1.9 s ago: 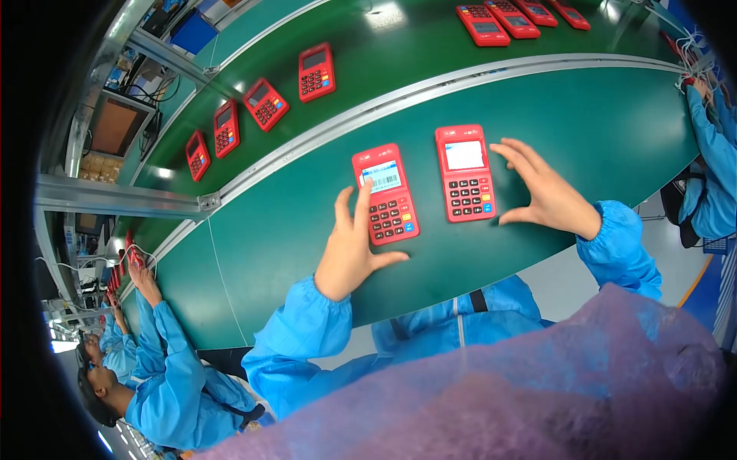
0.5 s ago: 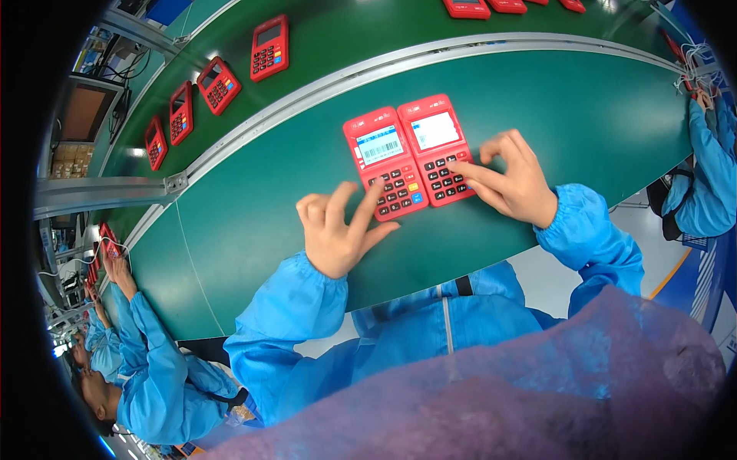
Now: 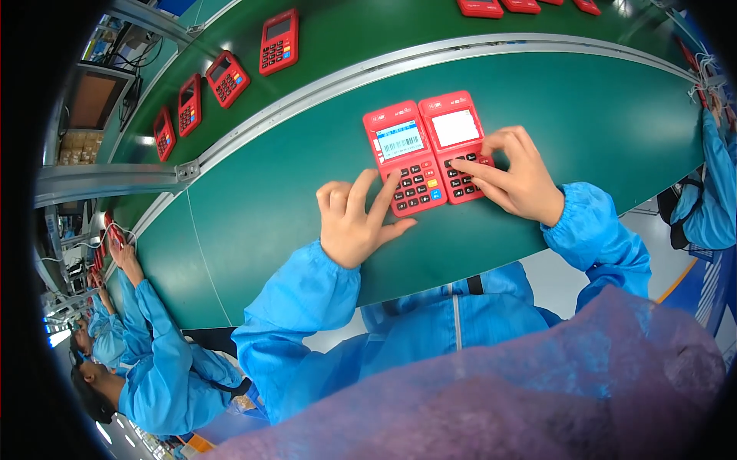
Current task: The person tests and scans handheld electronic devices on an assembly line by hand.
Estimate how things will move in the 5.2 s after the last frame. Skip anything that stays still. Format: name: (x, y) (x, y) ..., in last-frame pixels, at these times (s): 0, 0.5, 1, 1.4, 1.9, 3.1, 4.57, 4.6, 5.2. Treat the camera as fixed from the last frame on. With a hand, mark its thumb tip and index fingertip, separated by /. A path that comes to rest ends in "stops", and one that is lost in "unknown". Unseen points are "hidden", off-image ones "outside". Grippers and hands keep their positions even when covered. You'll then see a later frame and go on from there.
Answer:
red handheld payment terminal: (404, 159) (404, 159) (404, 159) (404, 159) (404, 159) (287, 49) (245, 60) stops
red handheld payment terminal: (456, 147) (456, 147) (456, 147) (456, 147) (456, 147) (362, 29) (304, 26) stops
red handheld payment terminal: (479, 7) (479, 7) (479, 7) (479, 7) (479, 7) (479, 7) (398, 157) (395, 163) (404, 160)
red handheld payment terminal: (521, 5) (521, 5) (521, 5) (521, 5) (521, 5) (521, 5) (499, 136) (494, 147) (459, 147)
left hand: (407, 217)/(394, 179) (408, 214)/(413, 190) (407, 213)/(409, 169) (394, 221)/(393, 192) (405, 221)/(414, 201) (289, 50)/(269, 28) (365, 156)/(412, 131) (374, 165)/(418, 150) (420, 219)/(388, 142)
right hand: (477, 177)/(461, 160) (495, 191)/(481, 176) (485, 177)/(475, 157) (480, 195)/(463, 181) (504, 198)/(491, 181) (353, 39)/(354, 7) (501, 160)/(466, 155) (497, 181)/(466, 180) (469, 210)/(468, 127)

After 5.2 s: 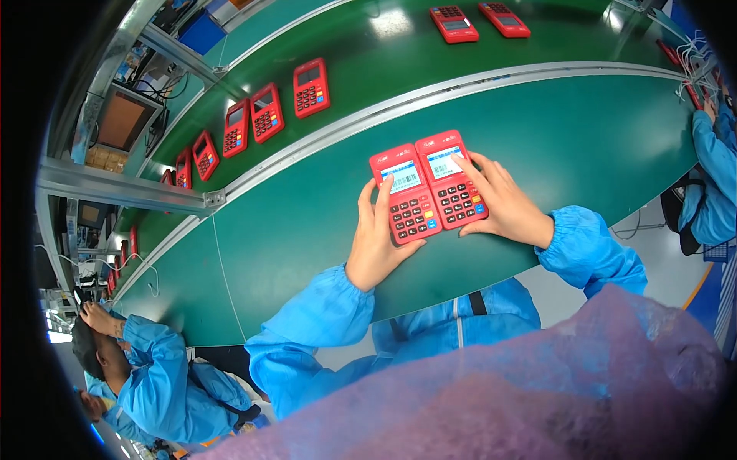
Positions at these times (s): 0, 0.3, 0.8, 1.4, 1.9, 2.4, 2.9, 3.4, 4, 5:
red handheld payment terminal: (404, 193) (410, 190) (410, 190) (410, 190) (410, 190) (410, 190) (410, 190) (410, 190) (419, 183) (317, 82)
red handheld payment terminal: (451, 178) (456, 176) (456, 176) (456, 176) (456, 176) (456, 176) (456, 176) (456, 176) (462, 167) (364, 63)
red handheld payment terminal: (504, 20) (504, 20) (504, 20) (504, 20) (504, 20) (504, 20) (504, 20) (504, 20) (504, 20) (447, 50)
left hand: (421, 245)/(389, 176) (409, 245)/(404, 221) (413, 241)/(426, 226) (409, 246)/(400, 209) (418, 242)/(423, 216) (419, 241)/(420, 198) (410, 246)/(406, 218) (420, 247)/(428, 221) (419, 226)/(392, 164) (394, 51)/(365, 35)
right hand: (464, 234)/(456, 159) (492, 221)/(489, 172) (495, 224)/(482, 209) (466, 206)/(454, 189) (493, 211)/(480, 197) (486, 196)/(474, 179) (477, 216)/(465, 201) (497, 214)/(484, 200) (482, 198)/(470, 158) (427, 47)/(448, 27)

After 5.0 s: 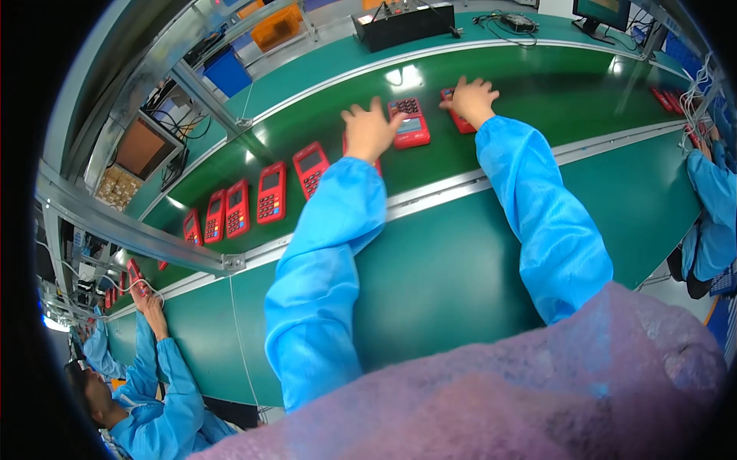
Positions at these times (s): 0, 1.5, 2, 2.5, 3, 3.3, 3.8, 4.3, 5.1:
red handheld payment terminal: (408, 123) (434, 271) (442, 267) stops
red handheld payment terminal: (462, 110) (477, 256) (487, 253) stops
left hand: (404, 117)/(373, 97) (442, 327)/(426, 264) (440, 328)/(453, 314) (444, 328)/(455, 300) (444, 325)/(442, 285) (453, 325)/(462, 300) (454, 319)/(462, 282) (458, 319)/(461, 275) (472, 318)/(483, 298)
right hand: (441, 106)/(463, 82) (487, 312)/(484, 247) (523, 308)/(514, 294) (521, 303)/(510, 288) (505, 285)/(494, 268) (533, 290)/(522, 277) (531, 279)/(521, 262) (527, 272)/(513, 257) (545, 288)/(536, 274)

